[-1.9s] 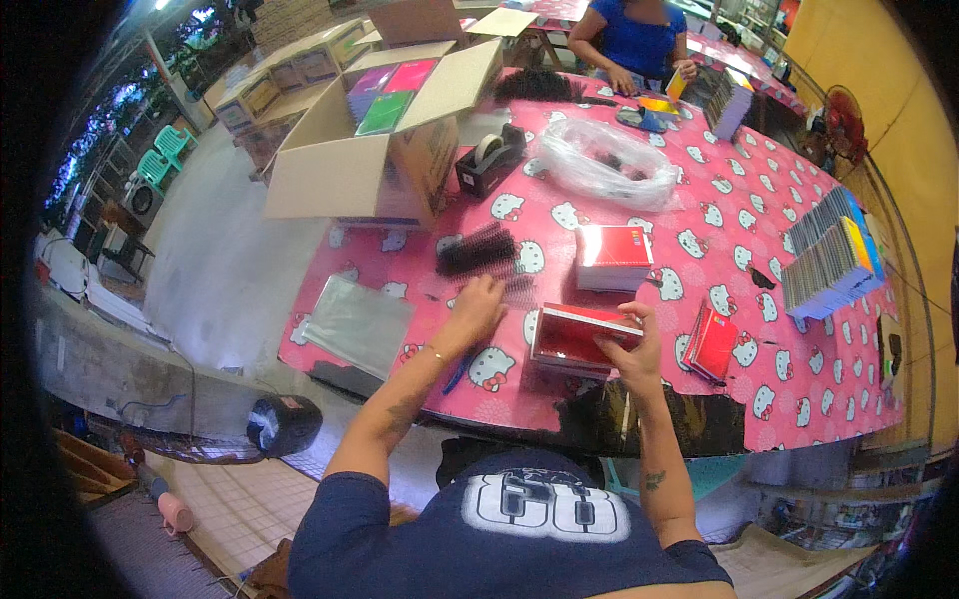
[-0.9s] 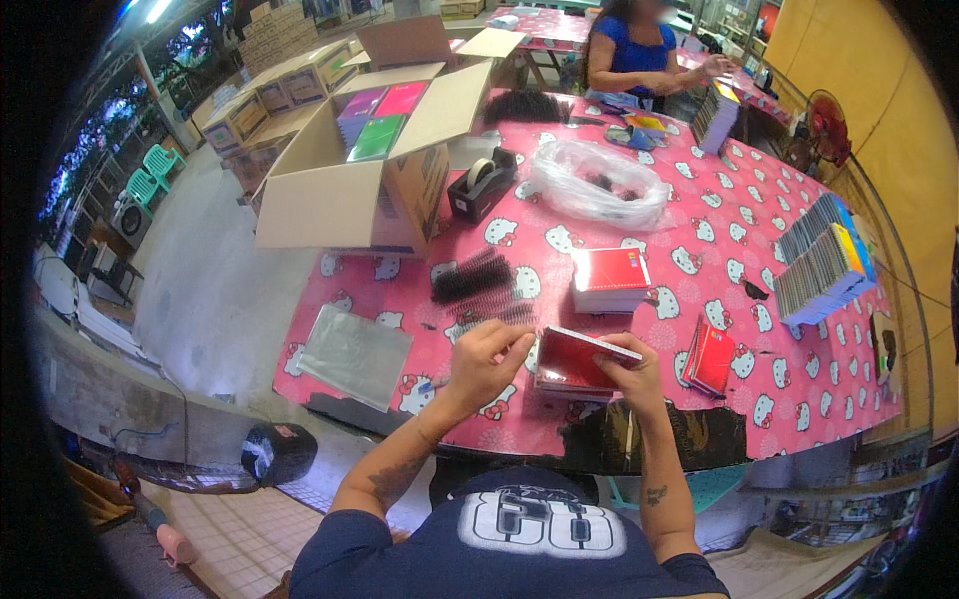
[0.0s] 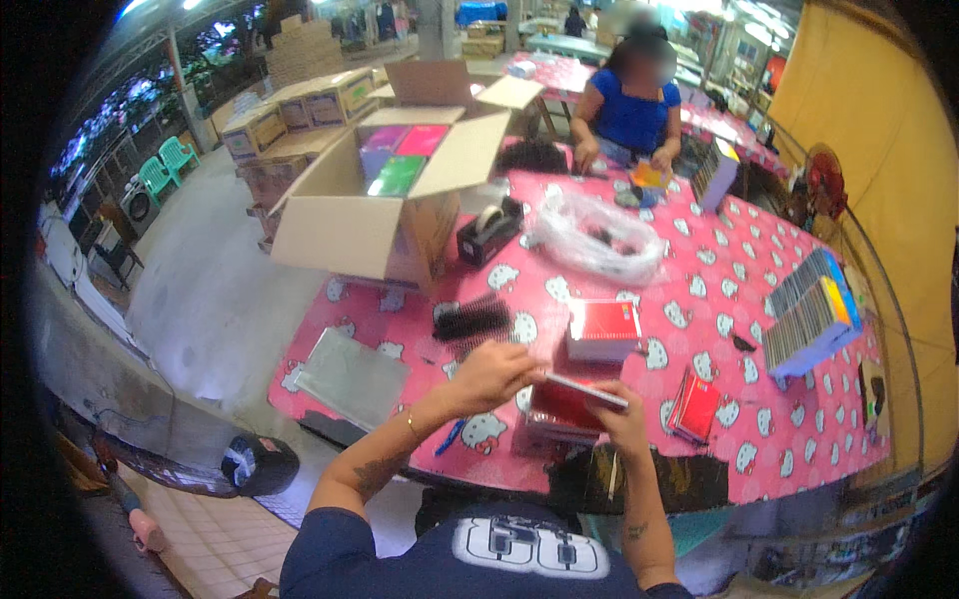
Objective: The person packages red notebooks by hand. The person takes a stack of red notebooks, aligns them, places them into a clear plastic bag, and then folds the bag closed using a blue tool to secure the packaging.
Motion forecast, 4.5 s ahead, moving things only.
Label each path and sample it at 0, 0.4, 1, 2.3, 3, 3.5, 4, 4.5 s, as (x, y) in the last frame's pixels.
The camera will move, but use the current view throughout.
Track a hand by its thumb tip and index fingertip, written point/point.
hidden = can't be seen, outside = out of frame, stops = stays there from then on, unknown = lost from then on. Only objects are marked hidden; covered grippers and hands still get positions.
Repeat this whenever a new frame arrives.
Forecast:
red notebook: (574, 401) (578, 402) (591, 399) (597, 375) (582, 402) (581, 399) (587, 401) (740, 386)
blue-handled pliers: (453, 433) (453, 433) (453, 433) (453, 433) (450, 428) (547, 417) (562, 400) hidden
black spiral coil: (532, 371) (541, 374) (569, 374) (596, 363) (583, 379) (582, 376) (585, 378) (741, 359)
left hand: (540, 383)/(543, 363) (560, 393)/(556, 341) (578, 419)/(561, 365) (604, 429)/(589, 378) (476, 442)/(469, 413) (518, 403)/(534, 408) (544, 401)/(545, 390) (499, 410)/(496, 389)
right hand: (589, 405)/(590, 391) (584, 407)/(585, 393) (588, 403)/(587, 383) (583, 405)/(598, 368) (589, 388)/(592, 372) (589, 386)/(591, 371) (587, 389)/(590, 375) (743, 378)/(745, 367)

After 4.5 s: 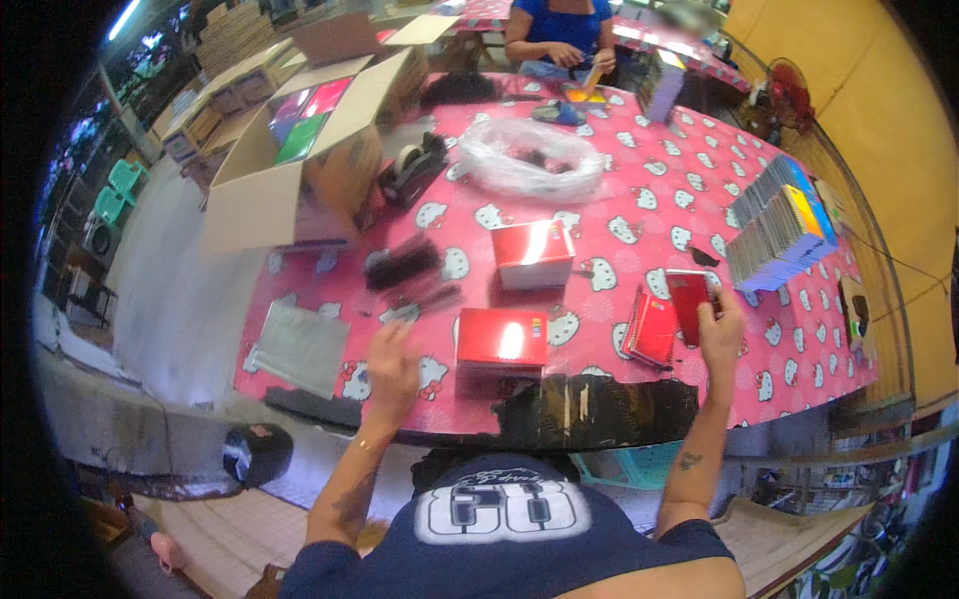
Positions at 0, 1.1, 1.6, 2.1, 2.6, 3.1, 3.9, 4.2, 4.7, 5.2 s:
red notebook: (689, 304) (653, 328) stops
black spiral coil: hidden (424, 293) (417, 317) (424, 306) (451, 306) (455, 312) (456, 304) (462, 306) (468, 314) (467, 313)
left hand: (425, 355)/(418, 333) (427, 293)/(424, 277) (436, 325)/(438, 309) (440, 312)/(439, 299) (473, 324)/(471, 296) (471, 318)/(472, 305) (483, 319)/(477, 283) (501, 343)/(474, 286) (482, 318)/(474, 308) (514, 358)/(483, 305)
right hand: (694, 294)/(696, 282) (522, 335)/(522, 316) (524, 338)/(517, 319) (527, 338)/(518, 319) (526, 343)/(513, 320) stops

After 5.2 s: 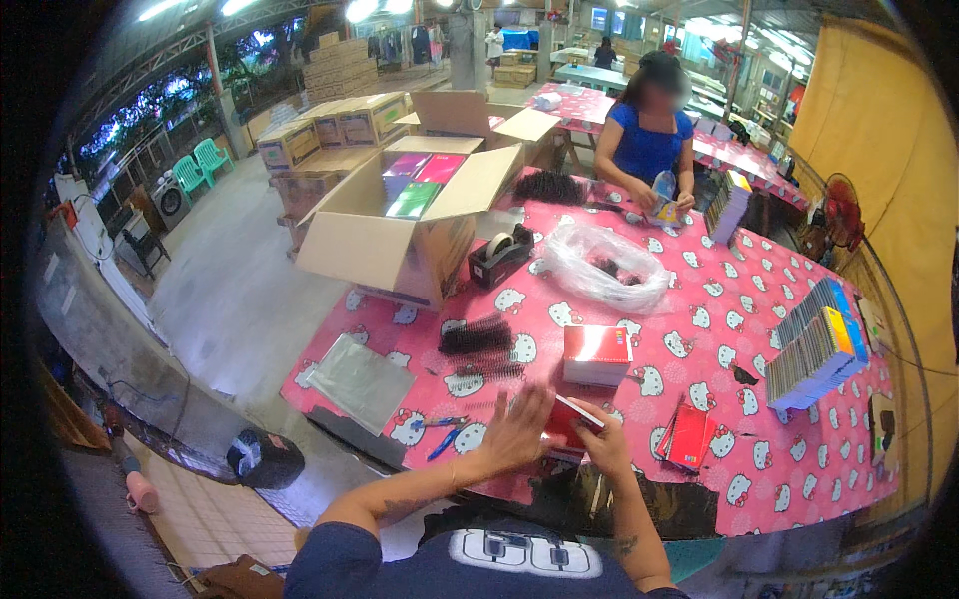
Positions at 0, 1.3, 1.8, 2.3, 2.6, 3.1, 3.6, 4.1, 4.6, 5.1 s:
red notebook: (569, 424) (575, 426) (570, 424) (577, 421) (582, 419) (558, 406) (560, 421) (554, 415) (560, 417) (580, 407)
blue-handled pliers: (448, 431) (448, 431) (448, 431) (448, 431) (448, 431) (448, 431) (448, 431) (447, 425) (528, 421) (482, 406)
black spiral coil: (535, 392) (562, 403) (559, 401) (564, 395) (571, 398) (565, 393) (562, 409) (562, 395) (564, 397) (582, 391)
left hand: (565, 439)/(551, 388) (575, 419)/(572, 378) (562, 410)/(560, 396) (576, 424)/(577, 390) (588, 435)/(580, 378) (595, 462)/(594, 403) (550, 417)/(567, 400) (461, 438)/(456, 416) (514, 407)/(535, 419) (481, 421)/(491, 402)
right hand: (575, 424)/(571, 401) (570, 427)/(566, 406) (570, 424)/(566, 404) (571, 422)/(568, 403) (571, 424)/(569, 400) (574, 426)/(572, 401) (573, 424)/(578, 393) (565, 402)/(571, 391) (564, 403)/(570, 393) (592, 401)/(599, 391)

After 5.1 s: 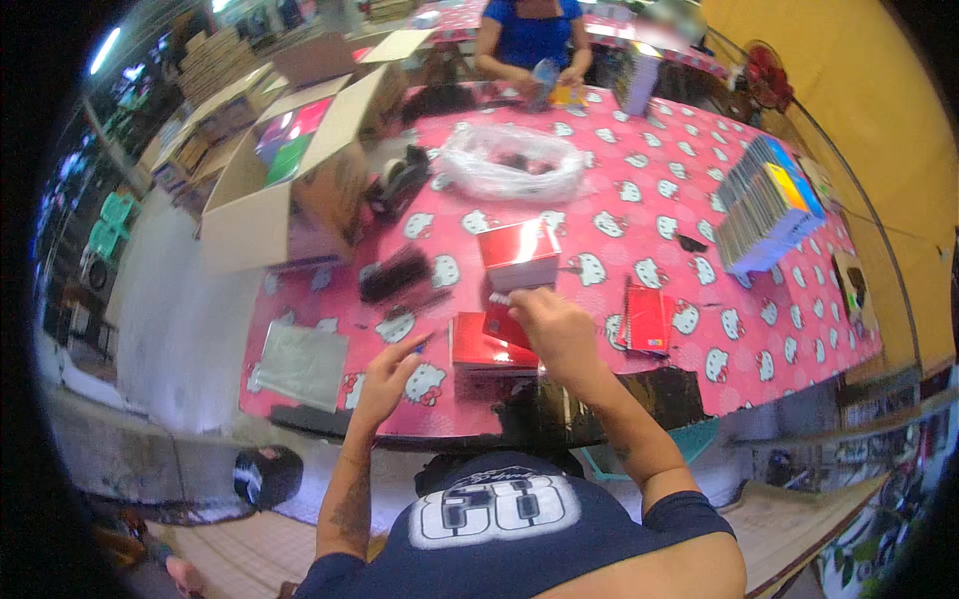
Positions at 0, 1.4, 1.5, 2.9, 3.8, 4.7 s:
red notebook: (509, 322) (650, 321) stops
red notebook: (485, 340) (513, 339) (515, 339) (524, 335) (512, 335) (527, 337)
blue-handled pliers: (411, 349) (374, 387) stops
black spiral coil: hidden (425, 323) (428, 325) (462, 306) (463, 305) (495, 325)
left hand: (419, 364)/(423, 339) (442, 335)/(444, 317) (442, 334)/(445, 317) (496, 336)/(468, 282) (480, 327)/(481, 309) (523, 346)/(492, 283)
right hand: (525, 310)/(530, 296) (526, 340)/(520, 318) (526, 339)/(520, 319) (521, 341)/(517, 319) (518, 341)/(511, 318) (515, 340)/(508, 320)

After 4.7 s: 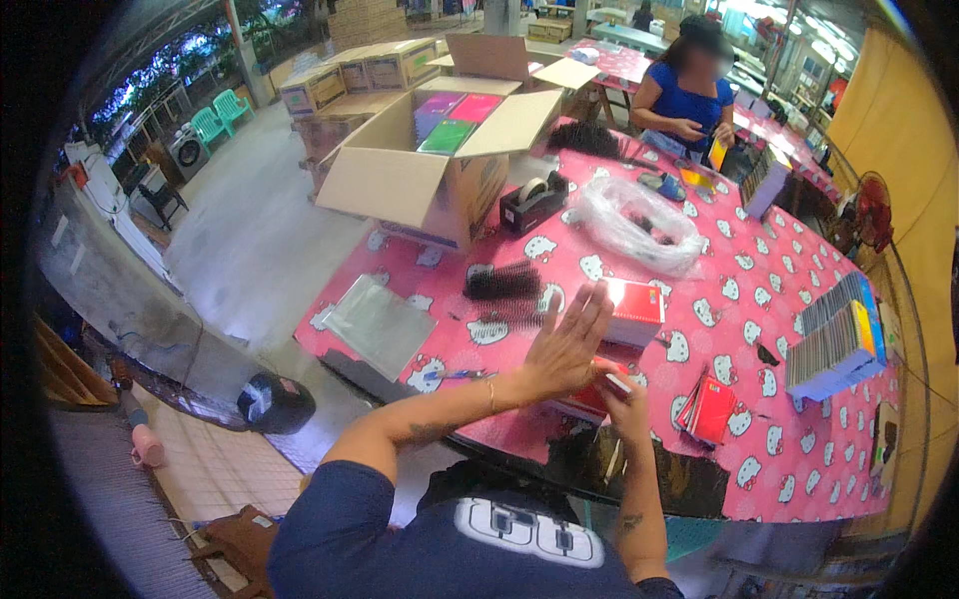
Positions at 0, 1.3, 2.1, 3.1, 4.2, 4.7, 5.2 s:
red notebook: (599, 386) (594, 371) (588, 374) (616, 379) (712, 404) stops
red notebook: hidden hidden (558, 372) (558, 372) (590, 381) (583, 377) (582, 377)
blue-handled pliers: (462, 377) (462, 377) (505, 369) (509, 361) (476, 380) stops
black spiral coil: (590, 364) (595, 359) (596, 352) (618, 365) hidden hidden hidden
left hand: (606, 391)/(603, 326) (573, 366)/(588, 350) (492, 363)/(496, 356) (501, 377)/(513, 356) (530, 317)/(530, 309) (526, 323)/(523, 316) (532, 310)/(535, 298)
right hand: (598, 384)/(599, 364) (603, 376)/(613, 348) (600, 367)/(606, 352) (630, 385)/(632, 365) (608, 391)/(622, 372) (600, 388)/(604, 370) (598, 383)/(600, 366)

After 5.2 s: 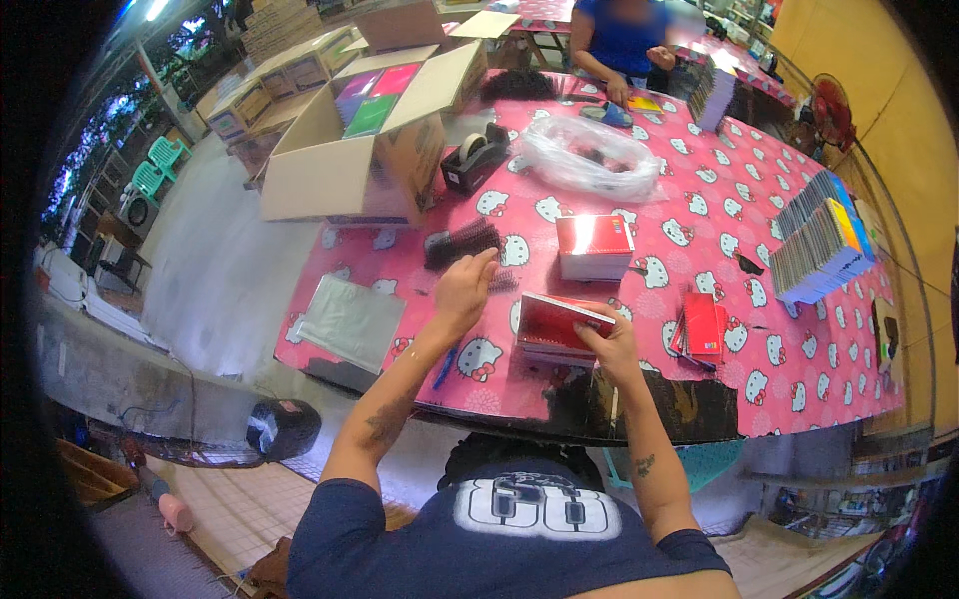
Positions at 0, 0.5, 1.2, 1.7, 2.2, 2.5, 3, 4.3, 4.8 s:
red notebook: (562, 323) (570, 322) (576, 328) (566, 325) (571, 327) (575, 327) (575, 327) (548, 309) (573, 322)
black spiral coil: (482, 273) (493, 292) (519, 290) (519, 293) (528, 292) (517, 289) (557, 297) (569, 297) (575, 304)
left hand: (493, 268)/(493, 254) (513, 302)/(515, 293) (534, 304)/(535, 291) (532, 307)/(532, 279) (563, 332)/(541, 275) (568, 337)/(550, 276) (577, 341)/(566, 277) (604, 377)/(591, 313) (545, 320)/(556, 297)

